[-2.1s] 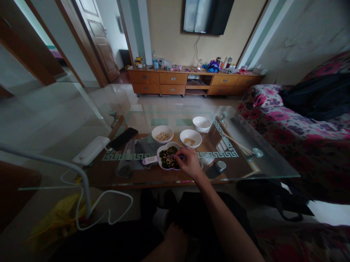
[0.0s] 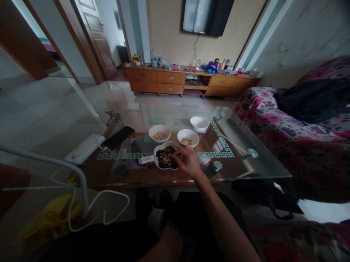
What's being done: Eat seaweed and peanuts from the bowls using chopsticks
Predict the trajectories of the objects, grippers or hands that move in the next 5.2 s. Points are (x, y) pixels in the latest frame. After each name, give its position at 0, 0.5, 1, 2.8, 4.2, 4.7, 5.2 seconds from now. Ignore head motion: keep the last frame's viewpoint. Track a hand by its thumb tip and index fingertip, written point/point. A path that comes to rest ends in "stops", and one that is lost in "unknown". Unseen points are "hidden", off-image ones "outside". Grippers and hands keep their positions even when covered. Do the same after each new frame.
small purple tweezers: (177, 154) (177, 154) (198, 143) (178, 155) stops
right hand: (174, 156)/(174, 157) (174, 155)/(174, 157) (198, 142)/(197, 143) (174, 156)/(174, 157) stops

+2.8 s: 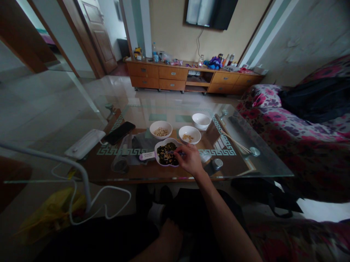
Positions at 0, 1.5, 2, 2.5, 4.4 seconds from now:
small purple tweezers: (179, 151) (178, 152) (178, 151) (179, 151) (199, 140)
right hand: (175, 153)/(175, 154) (176, 153)/(176, 154) (177, 153)/(176, 155) (177, 152)/(177, 154) (198, 139)/(199, 141)

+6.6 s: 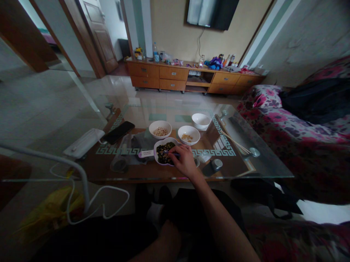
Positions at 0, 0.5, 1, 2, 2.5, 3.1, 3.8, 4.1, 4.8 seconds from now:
small purple tweezers: (173, 152) (196, 139) (178, 151) (175, 152) (175, 151) (176, 151) (177, 152) (177, 152) (191, 141)
right hand: (169, 154)/(169, 155) (196, 140)/(195, 140) (175, 154)/(174, 155) (172, 153)/(172, 153) (172, 152)/(171, 152) (172, 151)/(171, 152) (174, 153)/(173, 154) (174, 153)/(173, 153) (189, 142)/(189, 142)

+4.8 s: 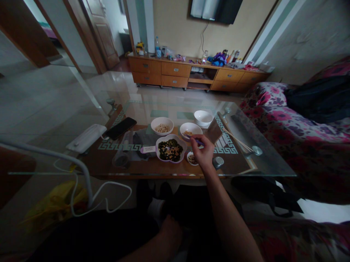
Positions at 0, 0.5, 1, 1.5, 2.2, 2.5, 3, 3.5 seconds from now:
small purple tweezers: (194, 138) (182, 148) (178, 150) (178, 151) (186, 144) (191, 141) (187, 142) (185, 144)
right hand: (192, 139)/(191, 139) (178, 148)/(178, 149) (174, 151)/(174, 152) (173, 152)/(173, 153) (183, 144)/(182, 146) (188, 141)/(188, 142) (185, 143)/(184, 143) (182, 144)/(181, 145)

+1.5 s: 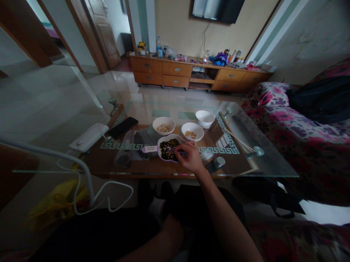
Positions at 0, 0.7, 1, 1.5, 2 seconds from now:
small purple tweezers: (179, 151) (188, 144) (192, 141) (189, 142) (186, 144)
right hand: (175, 152)/(175, 153) (185, 144)/(184, 145) (190, 141)/(189, 142) (186, 143)/(185, 143) (183, 144)/(182, 145)

